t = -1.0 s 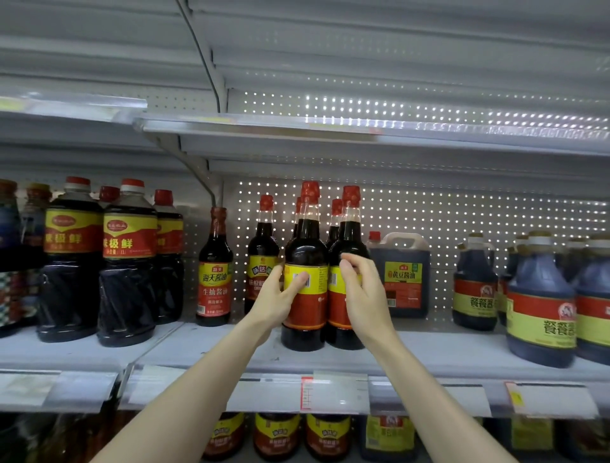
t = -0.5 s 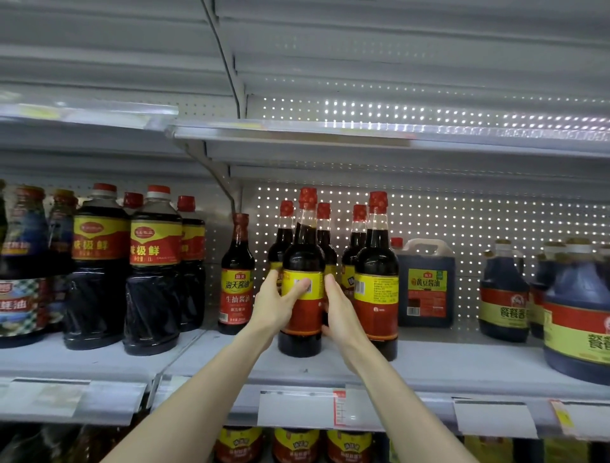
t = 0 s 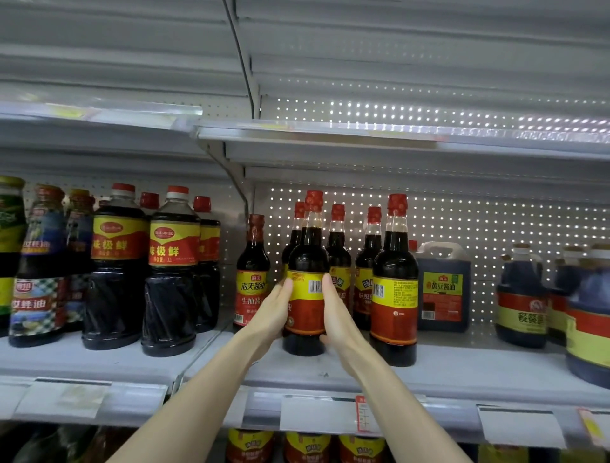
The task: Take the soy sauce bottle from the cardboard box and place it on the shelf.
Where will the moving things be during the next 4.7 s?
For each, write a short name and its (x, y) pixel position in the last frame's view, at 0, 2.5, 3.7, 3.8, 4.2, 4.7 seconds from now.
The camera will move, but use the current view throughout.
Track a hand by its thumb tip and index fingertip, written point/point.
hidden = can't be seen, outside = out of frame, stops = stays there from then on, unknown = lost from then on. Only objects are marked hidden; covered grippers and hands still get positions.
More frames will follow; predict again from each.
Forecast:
red-capped soy sauce bottle: (395, 289) (386, 288) (370, 287) (372, 286) (360, 285) (354, 285)
left hand: (291, 275)/(296, 276) (344, 277)/(347, 277) (351, 280)/(356, 287) (353, 281)/(361, 287) (343, 285)/(352, 289) (339, 285)/(348, 289)
right hand: (323, 277)/(304, 280) (382, 276)/(378, 278) (380, 289)/(382, 279) (378, 290)/(383, 277) (371, 291)/(373, 278) (365, 294)/(374, 278)

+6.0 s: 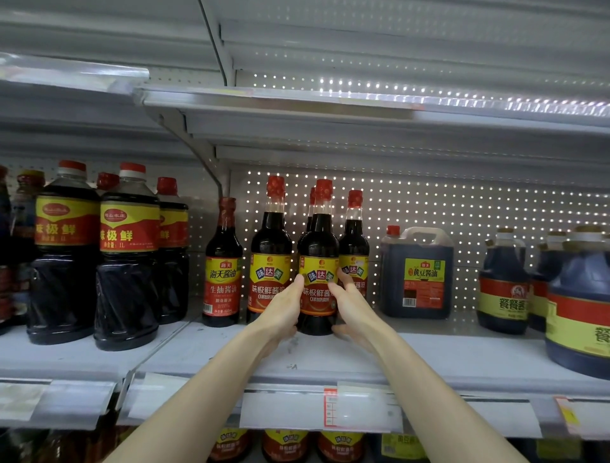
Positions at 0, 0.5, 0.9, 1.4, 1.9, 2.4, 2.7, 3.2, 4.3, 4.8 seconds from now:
left hand: (301, 272)/(305, 275) (302, 273)/(305, 276) (325, 264)/(318, 258) outside/(444, 450) outside outside outside outside outside outside
right hand: (329, 279)/(335, 265) (325, 280)/(332, 265) (363, 264)/(367, 251) outside/(502, 431) outside outside outside outside outside outside

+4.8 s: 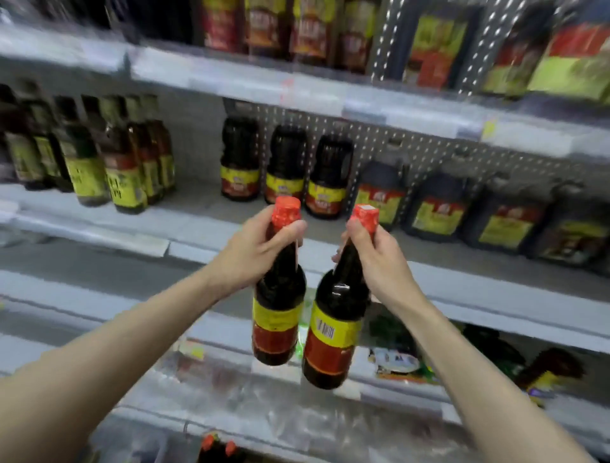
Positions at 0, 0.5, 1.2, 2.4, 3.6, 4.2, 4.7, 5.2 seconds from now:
red-capped soy sauce bottle: (278, 294) outside outside outside outside stops
red-capped soy sauce bottle: (338, 310) outside outside outside outside outside outside outside
left hand: (307, 219)/(299, 233) outside outside outside outside outside stops

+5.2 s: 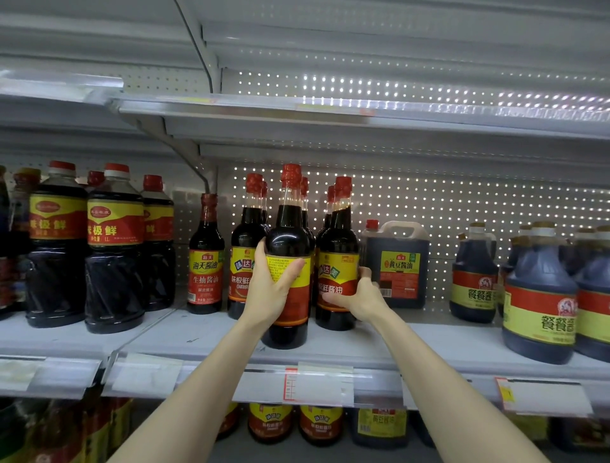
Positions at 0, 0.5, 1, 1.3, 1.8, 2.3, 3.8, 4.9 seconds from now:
red-capped soy sauce bottle: (287, 267) (286, 265) (286, 266) (287, 268) (289, 266) (269, 264) (250, 260) (248, 263)
left hand: (306, 256)/(271, 232) (305, 255)/(270, 232) (306, 254)/(267, 231) (305, 256)/(270, 233) (280, 263)/(285, 263) (253, 275)/(251, 266) (207, 277)/(217, 265) (195, 285)/(213, 272)
right hand: (322, 293)/(356, 267) (327, 297)/(351, 273) (328, 298)/(350, 270) (328, 299)/(352, 268) (308, 287)/(303, 276) (278, 266)/(266, 269) (249, 271)/(251, 260) (244, 279)/(254, 274)

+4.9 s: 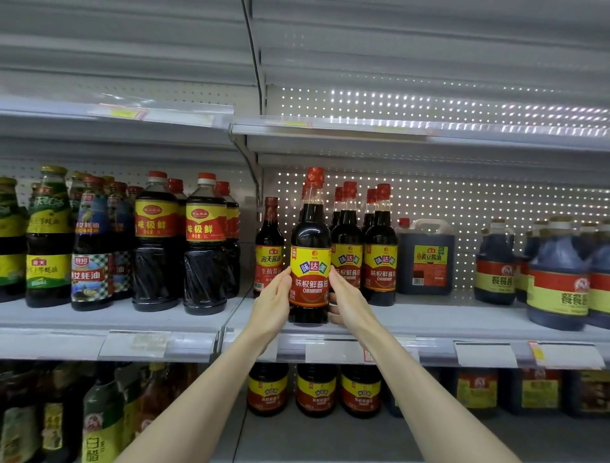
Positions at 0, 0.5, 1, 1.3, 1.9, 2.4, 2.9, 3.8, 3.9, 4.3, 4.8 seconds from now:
red-capped soy sauce bottle: hidden hidden hidden outside outside outside outside outside outside (381, 462) (401, 267)
red-capped soy sauce bottle: hidden hidden hidden outside outside outside outside outside outside outside (492, 271)
left hand: (288, 272)/(294, 262) (293, 271)/(295, 262) (334, 329)/(321, 310) outside/(356, 442) outside outside outside outside outside (401, 304)/(393, 330) (456, 146)/(428, 170)
right hand: (328, 266)/(326, 264) (330, 267)/(331, 259) (375, 330)/(371, 315) (418, 462)/(412, 450) outside outside outside outside outside (452, 314)/(433, 343) (520, 134)/(487, 177)

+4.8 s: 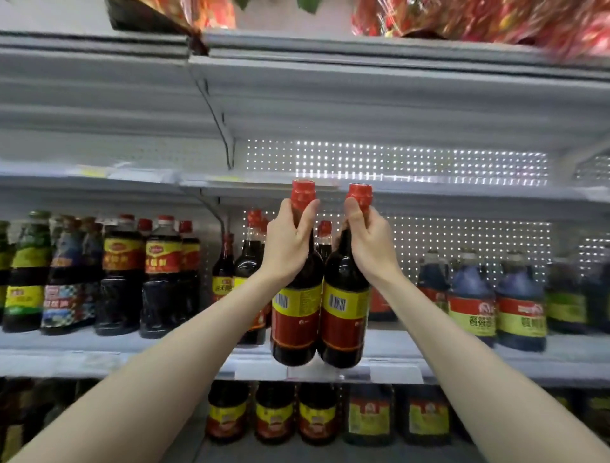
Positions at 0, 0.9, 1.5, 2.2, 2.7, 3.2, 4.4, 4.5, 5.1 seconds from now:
red-capped soy sauce bottle: (346, 290) (332, 281) stops
left hand: (314, 200)/(308, 215) (308, 216)/(300, 235) (302, 226)/(299, 242) (286, 281)/(293, 278) (286, 285)/(291, 280) (279, 287)/(291, 286) (284, 286)/(289, 286) (282, 288)/(289, 286) (280, 295)/(288, 291)
right hand: (344, 194)/(341, 221) (330, 216)/(330, 237) (328, 222)/(332, 228) (310, 291)/(312, 279) (306, 289)/(309, 279) (307, 289)/(293, 292) (307, 291)/(297, 288) stops

